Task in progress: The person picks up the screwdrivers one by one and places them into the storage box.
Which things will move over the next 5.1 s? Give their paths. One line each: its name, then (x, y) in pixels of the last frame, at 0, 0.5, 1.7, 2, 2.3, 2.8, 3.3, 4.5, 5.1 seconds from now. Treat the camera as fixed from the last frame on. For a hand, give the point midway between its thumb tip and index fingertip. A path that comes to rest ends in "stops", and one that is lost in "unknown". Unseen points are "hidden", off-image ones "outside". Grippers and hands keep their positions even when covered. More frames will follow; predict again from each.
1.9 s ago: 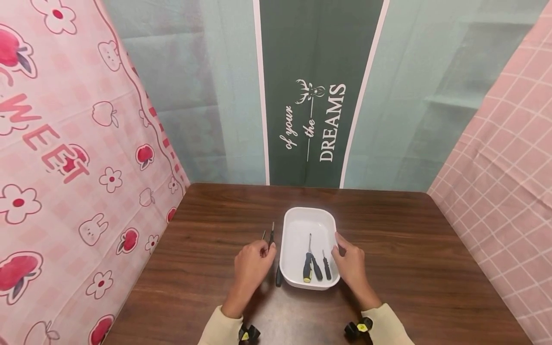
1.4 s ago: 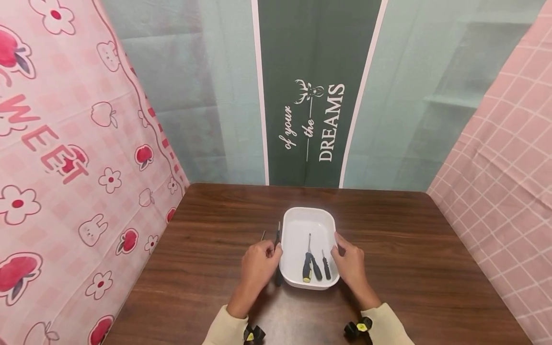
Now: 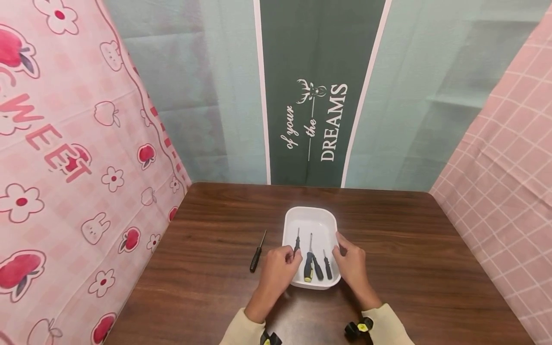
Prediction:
small dark-handled screwdriver: (298, 242) (303, 243) (307, 248) (307, 251) (307, 254) stops
left hand: (300, 261) (305, 261) (311, 265) (311, 267) (311, 269) stops

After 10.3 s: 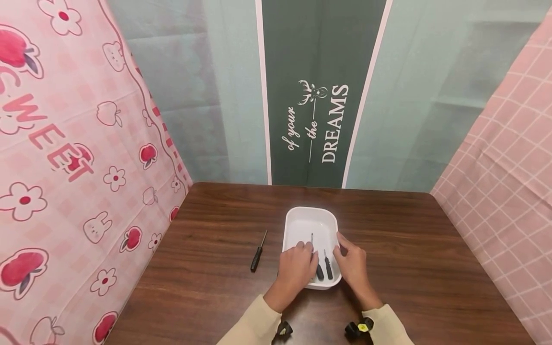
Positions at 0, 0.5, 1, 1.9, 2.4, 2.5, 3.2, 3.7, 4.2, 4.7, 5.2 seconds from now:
long-shaft black screwdriver: (259, 251) (259, 251) (259, 251) (259, 251) (259, 251) (259, 251) (259, 251) (259, 251) (259, 251) (262, 239) (262, 244)
left hand: (319, 256) (318, 252) (311, 249) (300, 245) (294, 245) (294, 246) (289, 248) (286, 248) (279, 246) (274, 250) (269, 248)

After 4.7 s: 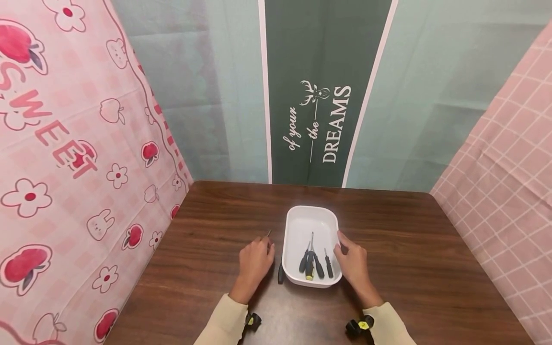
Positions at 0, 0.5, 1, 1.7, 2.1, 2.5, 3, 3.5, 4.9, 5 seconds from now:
left hand: (275, 249) (270, 246) (266, 251) (265, 255) (266, 256) (265, 256) (264, 250) (264, 254) stops

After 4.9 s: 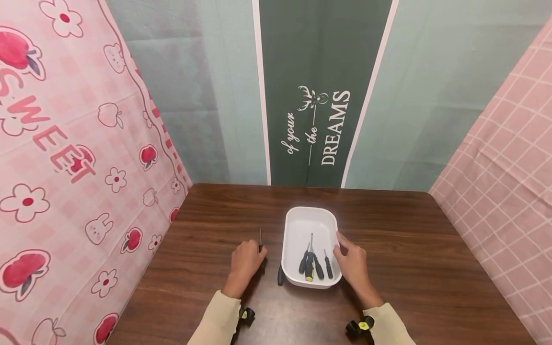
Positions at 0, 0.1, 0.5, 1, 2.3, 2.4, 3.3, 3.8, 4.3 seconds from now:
long-shaft black screwdriver: (260, 245) (260, 245) (263, 245) (266, 242) (277, 240) (277, 239) (283, 238) (288, 239) (290, 239)
left hand: (264, 256) (264, 256) (267, 255) (270, 252) (281, 247) (281, 246) (287, 246) (292, 246) (294, 246)

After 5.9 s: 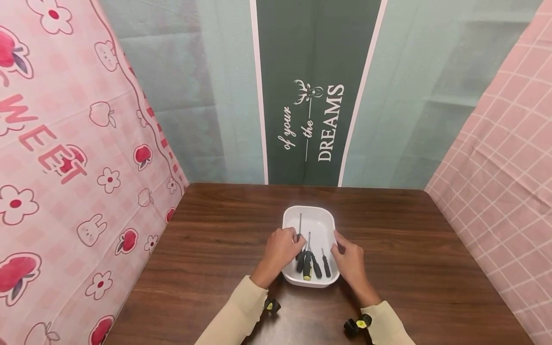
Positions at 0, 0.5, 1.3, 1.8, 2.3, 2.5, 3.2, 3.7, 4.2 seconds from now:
left hand: (304, 244) (303, 247) (304, 248) (304, 248) (303, 251) stops

